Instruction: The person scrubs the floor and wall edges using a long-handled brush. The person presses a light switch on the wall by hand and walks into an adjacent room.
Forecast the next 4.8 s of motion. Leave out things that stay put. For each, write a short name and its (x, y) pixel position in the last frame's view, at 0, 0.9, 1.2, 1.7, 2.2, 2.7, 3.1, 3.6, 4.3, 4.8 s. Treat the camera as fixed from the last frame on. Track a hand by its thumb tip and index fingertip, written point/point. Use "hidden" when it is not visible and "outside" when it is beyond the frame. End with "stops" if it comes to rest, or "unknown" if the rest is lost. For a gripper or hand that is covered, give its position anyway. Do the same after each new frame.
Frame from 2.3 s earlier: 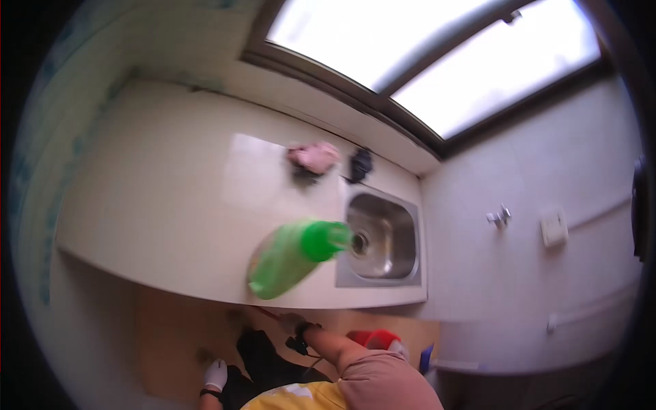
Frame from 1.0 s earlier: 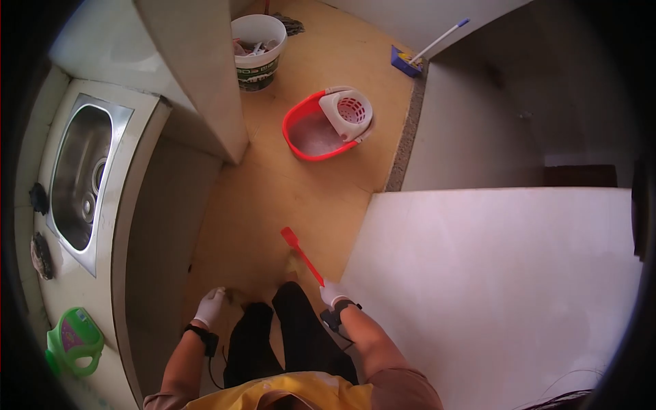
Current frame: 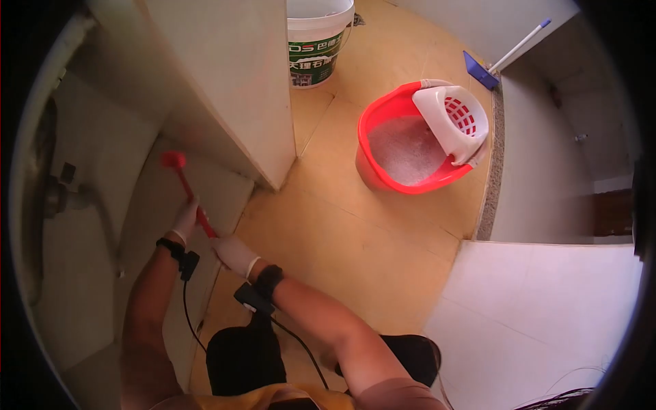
red long-handled scrub brush: (192, 200) (271, 256) (268, 254) (268, 244) (260, 251) (276, 266) (274, 271) (291, 269) (296, 218) (310, 216)
left hand: (197, 197)/(199, 202) (277, 248)/(282, 259) (272, 243)/(274, 253) (269, 234)/(272, 246) (256, 234)/(261, 246) (268, 240)/(269, 250) (263, 240)/(264, 248) (288, 245)/(289, 260) (271, 237)/(277, 250) (276, 257)/(281, 268)
right hand: (211, 245)/(209, 246) (299, 305)/(293, 303) (284, 298)/(287, 287) (281, 273)/(282, 266) (273, 267)/(265, 272) (287, 275)/(289, 286) (282, 276)/(286, 287) (301, 291)/(297, 288) (295, 230)/(293, 223) (310, 224)/(311, 217)

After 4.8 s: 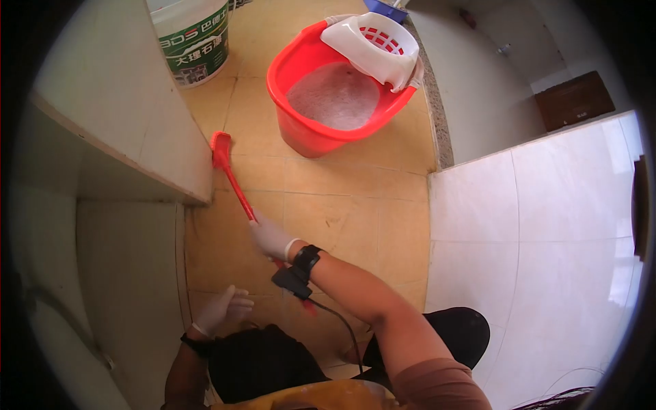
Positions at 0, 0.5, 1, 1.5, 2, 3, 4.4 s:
red long-handled scrub brush: (249, 212) (369, 249) (428, 211) (478, 268) (470, 223) (491, 155) (534, 80)
left hand: (231, 286)/(245, 297) (240, 284)/(252, 290) (249, 273)/(256, 277) (263, 259)/(270, 262) (353, 278)/(349, 274) (415, 278)/(404, 282) unknown
right hand: (253, 224)/(251, 214) (404, 264)/(395, 250) (438, 233)/(435, 226) (494, 285)/(491, 283) (472, 245)/(476, 232) (495, 173)/(496, 165) (551, 88)/(545, 98)

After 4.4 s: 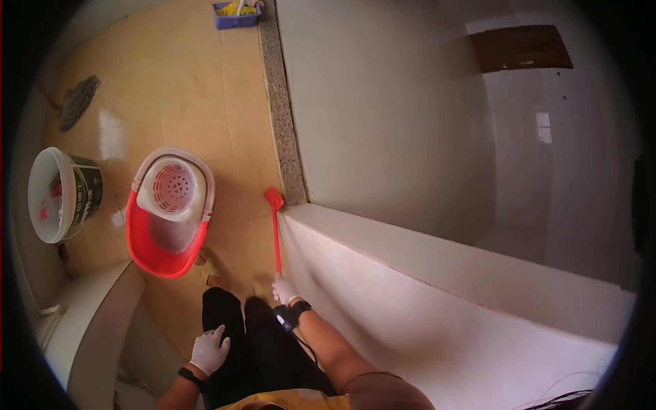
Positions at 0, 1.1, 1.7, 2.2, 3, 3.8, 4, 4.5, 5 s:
red long-handled scrub brush: (277, 244) (285, 187) (284, 150) (299, 118) (298, 12) outside outside outside outside
blue long-handled dustpan with rags: (236, 14) (236, 14) (236, 14) (236, 14) (236, 14) (236, 14) (236, 14) outside outside
left hand: (227, 341)/(222, 330) (250, 257)/(248, 251) (255, 244)/(253, 240) (270, 193)/(261, 192) (303, 21)/(297, 25) outside outside outside outside
right hand: (276, 272)/(277, 270) (283, 215)/(277, 220) (285, 173)/(280, 178) (300, 141)/(293, 147) (307, 21)/(306, 24) outside outside outside outside

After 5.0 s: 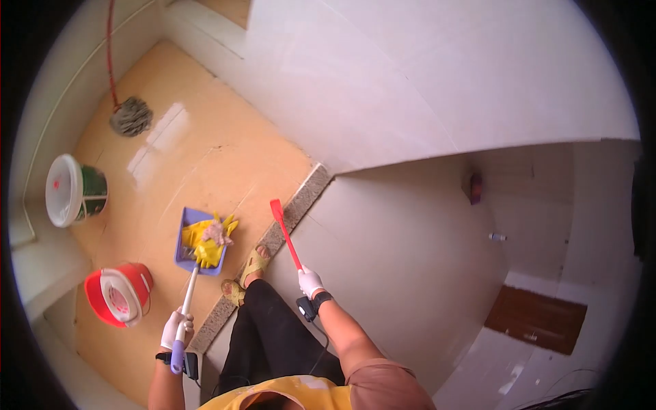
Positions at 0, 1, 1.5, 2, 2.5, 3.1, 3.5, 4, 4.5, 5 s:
red long-handled scrub brush: (290, 244) (188, 229) (252, 116) (229, 123) (209, 126) (285, 154) (281, 143) (291, 156) (282, 149) (303, 176)
blue long-handled dustpan with rags: (202, 242) (179, 291) stops
left hand: (182, 314)/(184, 307) (168, 388)/(177, 380) (167, 224)/(173, 224) (185, 201)/(181, 194) (192, 224)/(189, 215) (197, 205)/(198, 202) (198, 208)/(200, 204) (209, 196)/(211, 192) (205, 199)/(207, 196) (207, 201)/(208, 198)
right hand: (300, 270)/(300, 266) (209, 235)/(206, 227) (265, 133)/(266, 127) (246, 137)/(247, 132) (222, 136)/(220, 126) (305, 176)/(299, 165) (303, 162)/(297, 152) (305, 176)/(305, 166) (292, 163)/(294, 153) (310, 190)/(313, 183)

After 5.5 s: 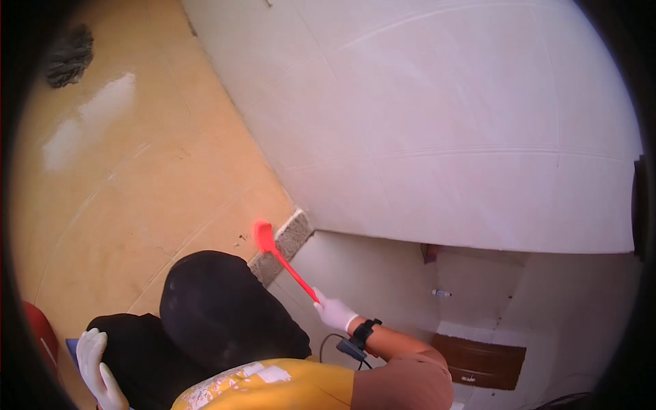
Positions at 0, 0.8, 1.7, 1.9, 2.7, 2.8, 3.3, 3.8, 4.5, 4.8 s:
red long-handled scrub brush: (293, 272) (162, 203) (91, 230) (86, 219) (51, 285) (44, 284) (126, 201) (153, 73) outside outside
right hand: (317, 303)/(317, 285) (199, 241)/(196, 219) (131, 254)/(122, 235) (120, 235)/(112, 215) (73, 285)/(62, 268) (64, 289)/(53, 270) (163, 252)/(158, 214) (169, 102)/(174, 81) outside (204, 2)/outside

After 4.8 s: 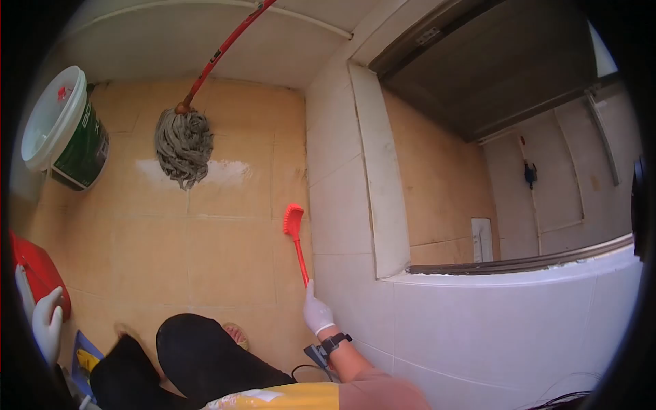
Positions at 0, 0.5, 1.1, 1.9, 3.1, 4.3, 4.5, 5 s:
red long-handled scrub brush: (301, 258) (285, 206) (265, 248) (185, 186) (208, 157) (260, 107) (292, 76) (238, 68)
left hand: (56, 315)/(54, 294) outside/(252, 397) (195, 351)/(200, 338) unknown
right hand: (310, 303)/(314, 281) (291, 238)/(297, 221) (270, 282)/(277, 267) (182, 227)/(190, 207) (198, 186)/(211, 175) (271, 122)/(273, 113) (291, 85)/(296, 83) (238, 67)/(232, 68)

